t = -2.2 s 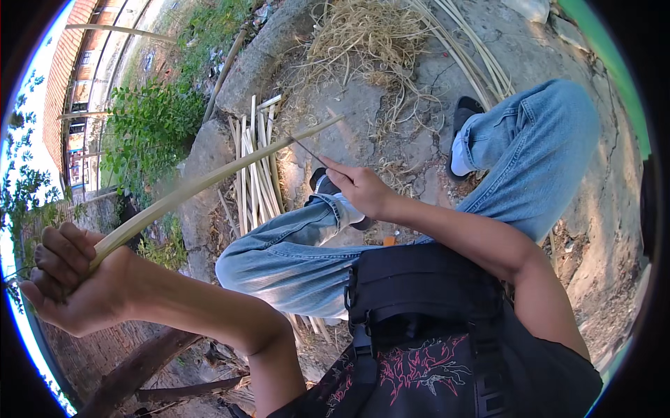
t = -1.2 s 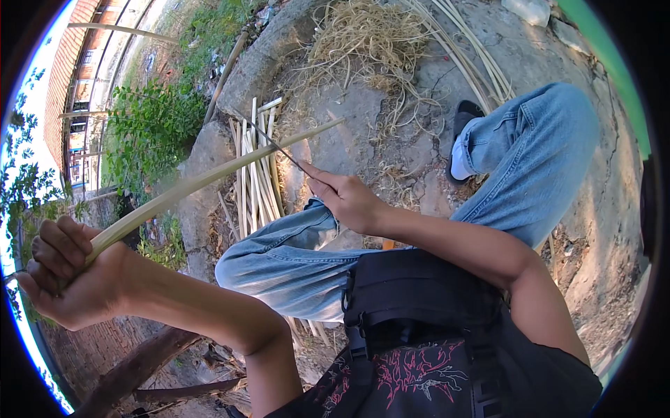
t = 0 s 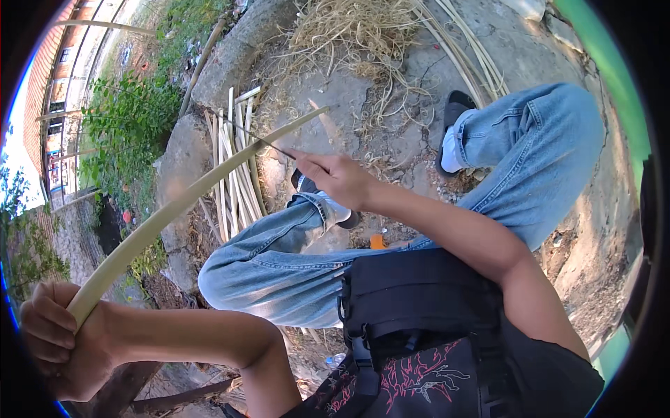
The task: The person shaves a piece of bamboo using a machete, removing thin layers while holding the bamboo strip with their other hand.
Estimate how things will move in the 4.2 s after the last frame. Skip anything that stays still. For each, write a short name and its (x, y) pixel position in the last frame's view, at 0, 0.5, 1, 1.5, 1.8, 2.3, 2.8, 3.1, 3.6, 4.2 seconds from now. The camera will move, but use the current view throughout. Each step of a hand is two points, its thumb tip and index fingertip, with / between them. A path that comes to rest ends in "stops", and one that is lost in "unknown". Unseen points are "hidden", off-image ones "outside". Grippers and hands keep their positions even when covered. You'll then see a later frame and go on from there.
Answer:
machete with wooden handle: (261, 140) (307, 132) (283, 138) (301, 134) (317, 128) (305, 126) (268, 138) (280, 139) (326, 125) (271, 137)
long bamboo strip: (199, 188) (198, 190) (196, 195) (187, 187) (179, 184) (157, 199) (170, 192) (173, 190) (173, 187) (147, 208)
right hand: (312, 161)/(305, 151) (328, 146)/(322, 135) (312, 155)/(306, 148) (324, 152)/(321, 145) (335, 144)/(334, 137) (324, 143)/(322, 138) (304, 159)/(292, 146) (310, 156)/(301, 145) (342, 141)/(340, 136) (307, 156)/(300, 147)

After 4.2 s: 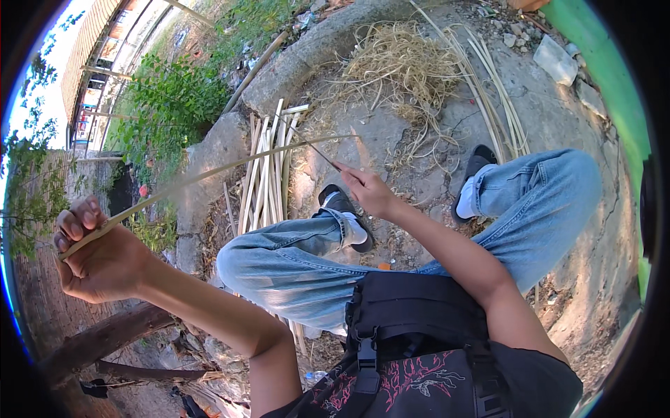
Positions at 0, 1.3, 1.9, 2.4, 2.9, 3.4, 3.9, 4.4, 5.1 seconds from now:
machete with wooden handle: (317, 150) (330, 149) (365, 149) (320, 140) (309, 170) (350, 129) (337, 150) (337, 141) (346, 147)
long bamboo strip: (209, 172) (231, 170) (236, 163) (226, 167) (222, 158) (228, 161) (237, 171) (240, 180) (237, 178)
left hand: (58, 259)/(64, 240) (58, 261)/(77, 276) (58, 239)/(76, 258) (56, 250)/(71, 265) (48, 238)/(63, 251) (59, 241)/(72, 257) (72, 245)/(84, 258) (82, 260)/(97, 268) (78, 262)/(93, 270)
right hand: (345, 174)/(339, 166) (351, 170)/(350, 161) (370, 165)/(369, 158) (345, 168)/(341, 159) (330, 188)/(327, 182) (362, 148)/(359, 147) (354, 170)/(352, 163) (351, 161)/(350, 155) (360, 167)/(359, 164)

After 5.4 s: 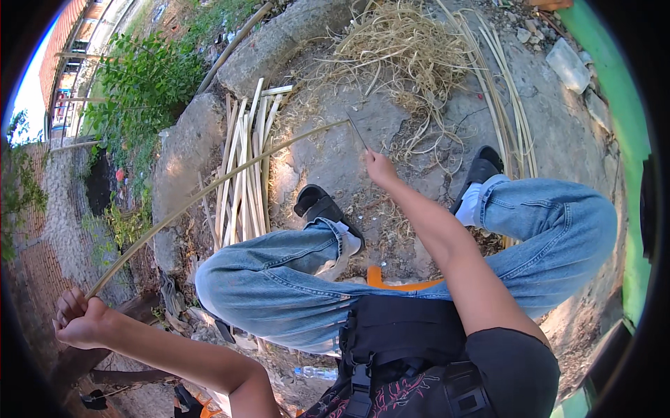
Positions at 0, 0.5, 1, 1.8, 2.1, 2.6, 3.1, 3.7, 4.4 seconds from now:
machete with wooden handle: (357, 133) (337, 136) (338, 139) (326, 181) (360, 168) (325, 183) (325, 186) (350, 158) (348, 168)
long bamboo strip: (209, 187) (211, 195) (216, 190) (235, 248) (234, 308) (196, 304) (192, 300) (179, 290) (159, 377)
left hand: (57, 312)/(70, 325) (54, 330)/(68, 328) (54, 333)/(67, 321) unknown
right hand: (362, 149)/(362, 144) (348, 157)/(347, 150) (348, 164)/(348, 156) (366, 212)/(356, 197) (384, 196)/(381, 176) (360, 220)/(351, 198) (358, 223)/(345, 201) (370, 191)/(367, 180) (372, 197)/(367, 185)

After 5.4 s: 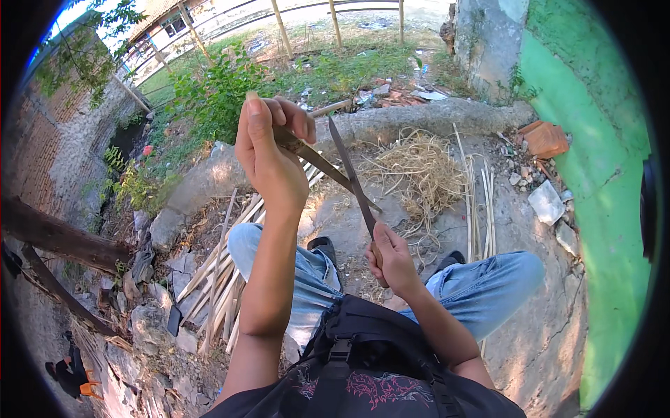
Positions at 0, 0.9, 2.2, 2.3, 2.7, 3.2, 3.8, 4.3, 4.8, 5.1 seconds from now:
machete with wooden handle: (355, 183) (373, 224) (359, 218) (344, 213) (368, 220) (340, 207) (382, 224) (388, 178) (421, 191) (442, 193)
long bamboo strip: (319, 162) (308, 194) (293, 196) (292, 196) (290, 197) (278, 197) (278, 194) (305, 191) (444, 260) (443, 264)
left hand: (252, 97)/(279, 118) (187, 161)/(201, 186) (156, 172)/(167, 189) unknown
right hand: (378, 225)/(365, 216) (373, 239)/(373, 232) (364, 234)/(362, 229) (361, 234)/(359, 229) (369, 230)/(367, 228) (352, 224)/(349, 224) (386, 229)/(385, 232) (387, 198)/(390, 197) (428, 236)/(428, 227) (445, 255)/(438, 242)

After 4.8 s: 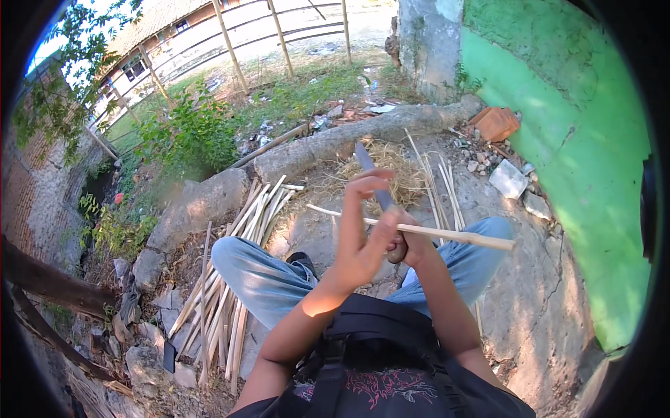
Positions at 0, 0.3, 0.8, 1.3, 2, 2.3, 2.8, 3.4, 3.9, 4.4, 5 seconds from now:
machete with wooden handle: (373, 180) (388, 173) (371, 182) (445, 168) (376, 175) (359, 179) (369, 189) (348, 216) (365, 220) (365, 228) (362, 231)
long bamboo strip: (403, 227) (406, 234) (345, 240) (284, 263) (247, 283) (232, 288) (212, 277) (200, 273) (172, 283) (167, 286) (189, 206)
left hand: (394, 212)/(385, 182) (305, 209)/(303, 208) (266, 213)/(266, 199) (177, 271)/(172, 253) (182, 300)/(175, 290) (186, 300)/(183, 295) (189, 285)/(186, 282) (203, 263)/(202, 260) (182, 265)/(182, 264) (174, 266)/(176, 264) (231, 194)/(231, 195)
right hand: (387, 216)/(387, 210) (405, 226)/(396, 217) (402, 207)/(368, 217) (440, 233)/(438, 196) (380, 242)/(388, 207) (366, 244)/(372, 212) (378, 232)/(387, 211) (357, 248)/(366, 229) (369, 250)/(378, 239) (370, 252)/(378, 240) (368, 255)/(375, 248)

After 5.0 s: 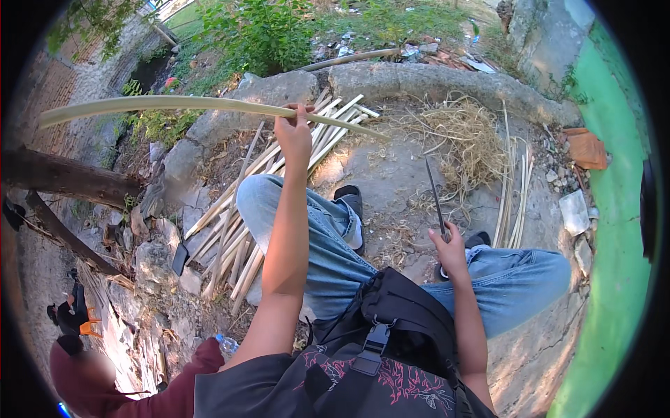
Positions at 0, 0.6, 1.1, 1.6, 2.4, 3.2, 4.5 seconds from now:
machete with wooden handle: (435, 199) (432, 201) (429, 186) (386, 181) (392, 186) (413, 191) (365, 159)
long bamboo strip: (241, 106) (311, 129) (308, 102) (316, 123) (358, 142) (369, 135) (347, 146)
left hand: (300, 103)/(300, 103) (271, 84)/(289, 98) (249, 48)/(274, 77) (193, 98)/(242, 98) (214, 83)/(262, 99) (244, 53)/(279, 82) (211, 63)/(250, 81)
right hand: (431, 229)/(440, 222) (432, 229)/(438, 223) (437, 216)/(434, 214) (398, 205)/(393, 199) (404, 206)/(402, 199) (411, 206)/(407, 204) (385, 194)/(377, 187)

